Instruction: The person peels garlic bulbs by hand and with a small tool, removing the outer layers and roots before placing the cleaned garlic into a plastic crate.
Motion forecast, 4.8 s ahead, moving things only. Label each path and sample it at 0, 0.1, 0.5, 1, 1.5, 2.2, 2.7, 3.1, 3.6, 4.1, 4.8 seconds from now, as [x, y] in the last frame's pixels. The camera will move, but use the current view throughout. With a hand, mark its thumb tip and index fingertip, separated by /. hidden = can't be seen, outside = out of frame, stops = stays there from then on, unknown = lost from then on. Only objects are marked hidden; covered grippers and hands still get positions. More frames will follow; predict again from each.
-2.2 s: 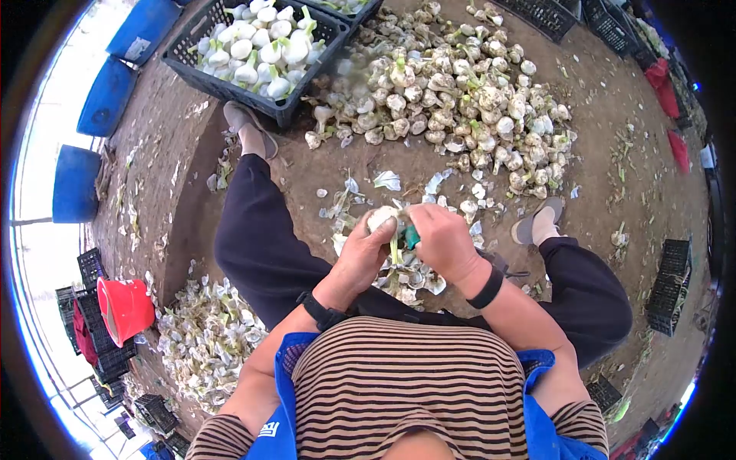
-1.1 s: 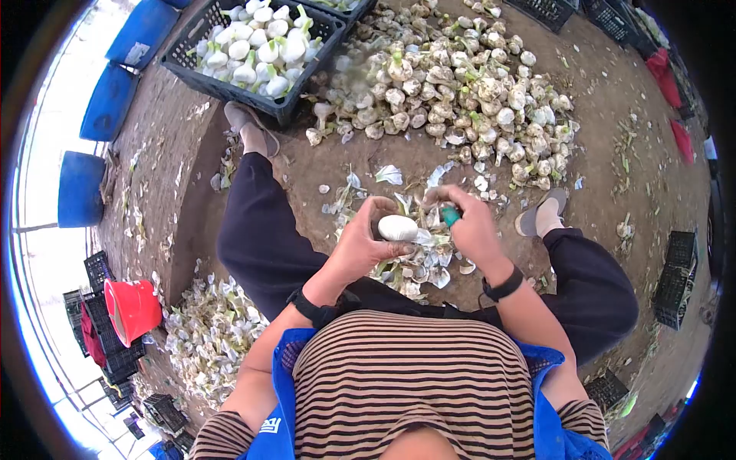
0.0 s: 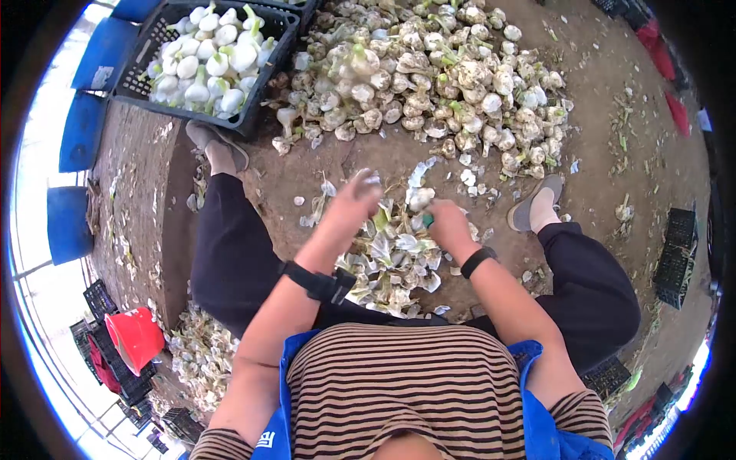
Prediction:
small knife with green handle: [427, 220] [410, 242] [413, 290] [395, 265] [415, 281] [408, 275] [421, 274] [375, 277] [427, 231] [437, 226] [447, 165]
garlic bulb: [421, 199] [391, 219] [367, 268] [362, 264] [360, 251] [368, 259] [352, 256] [350, 254] [387, 291] [383, 271] outside
left hand: [381, 189]/[373, 172] [393, 228]/[381, 196] [365, 294]/[365, 244] [376, 291]/[351, 246] [338, 245]/[363, 238] [370, 269]/[369, 231] [338, 257]/[351, 238] [345, 249]/[364, 240] [394, 319]/[393, 274] [379, 280]/[372, 240] [226, 8]/[247, 12]
right hand: [434, 221]/[431, 218] [419, 237]/[413, 233] [395, 278]/[400, 257] [373, 259]/[376, 249] [392, 273]/[388, 262] [393, 268]/[391, 257] [431, 259]/[428, 240] [387, 266]/[373, 254] [439, 226]/[437, 214] [413, 224]/[408, 217] [456, 160]/[451, 144]

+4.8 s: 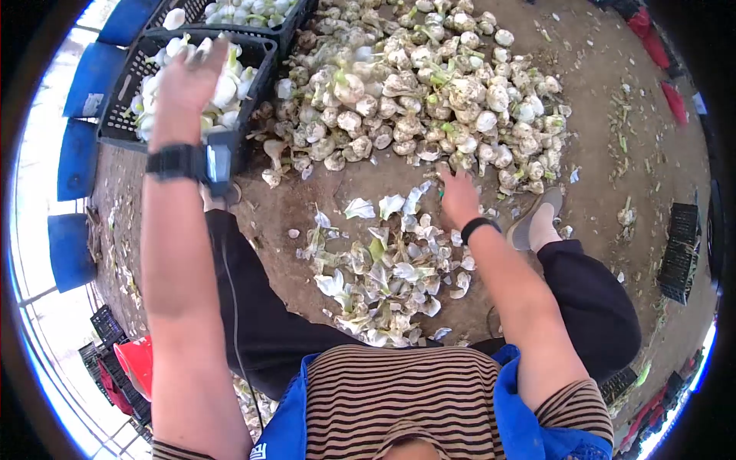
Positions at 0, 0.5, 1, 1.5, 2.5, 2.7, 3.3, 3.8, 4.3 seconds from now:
small knife with green handle: [442, 192] [401, 274] [393, 309] [399, 304] [441, 261] [403, 311] [399, 281] [422, 259] [450, 151]
small garlic bulb: hidden [374, 261] [365, 308] [363, 298] [370, 334] [353, 305] [380, 340] [381, 300] hidden
left hand: [191, 49]/[216, 48] [359, 266]/[368, 251] [378, 327]/[353, 294] [378, 318]/[355, 283] [355, 349]/[367, 299] [339, 316]/[346, 284] [372, 352]/[383, 321] [369, 299]/[383, 289] [204, 17]/[225, 16]
right hand: [451, 187]/[445, 169] [386, 272]/[377, 247] [373, 306]/[379, 289] [376, 299]/[381, 288] [423, 255]/[426, 232] [395, 307]/[385, 276] [412, 274]/[406, 267] [421, 256]/[414, 248] [459, 149]/[462, 125]

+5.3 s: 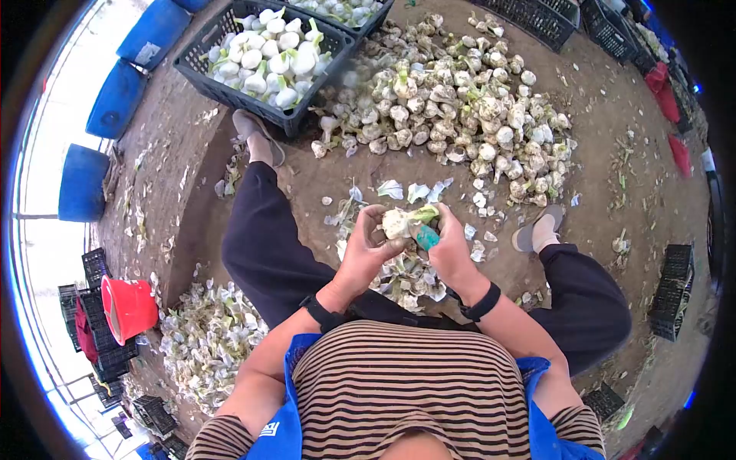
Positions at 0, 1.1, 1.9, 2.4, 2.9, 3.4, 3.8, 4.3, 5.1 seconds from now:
small knife with green handle: [424, 237] [461, 217] [443, 236] [457, 202] [477, 165] [438, 219] [438, 233] [444, 224] [430, 233]
garlic bulb with long green stem: [398, 223] [408, 236] [412, 237] [417, 197] hidden hidden hidden hidden hidden
garlic bulb with green stem: [480, 167] [480, 167] [480, 167] [480, 167] [487, 150] [409, 210] [406, 218] [409, 216] [398, 220]
left hand: [405, 242]/[388, 210] [398, 226]/[409, 218] [424, 257]/[414, 222] [421, 194]/[420, 189] [361, 24]/[364, 23] [419, 223]/[408, 196] [417, 235]/[400, 199] [392, 202]/[412, 203] [394, 215]/[407, 209]
right hand: [415, 227]/[420, 212] [472, 209]/[475, 192] [458, 236]/[458, 231] [457, 200]/[454, 195] [483, 164]/[485, 151] [426, 211]/[424, 198] [427, 223]/[428, 206] [436, 220]/[434, 204] [433, 225]/[426, 215]

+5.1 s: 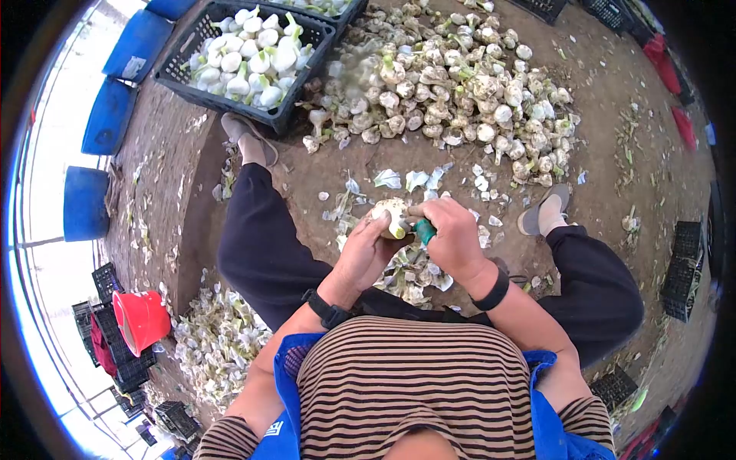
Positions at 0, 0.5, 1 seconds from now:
small knife with green handle: [423, 230] [420, 229] [436, 207]
garlic bulb with green stem: [390, 217] [386, 215] [409, 246]
left hand: [384, 214]/[398, 205] [382, 217]/[386, 201] [404, 242]/[415, 230]
right hand: [426, 221]/[417, 211] [422, 221]/[414, 210] [447, 202]/[441, 189]

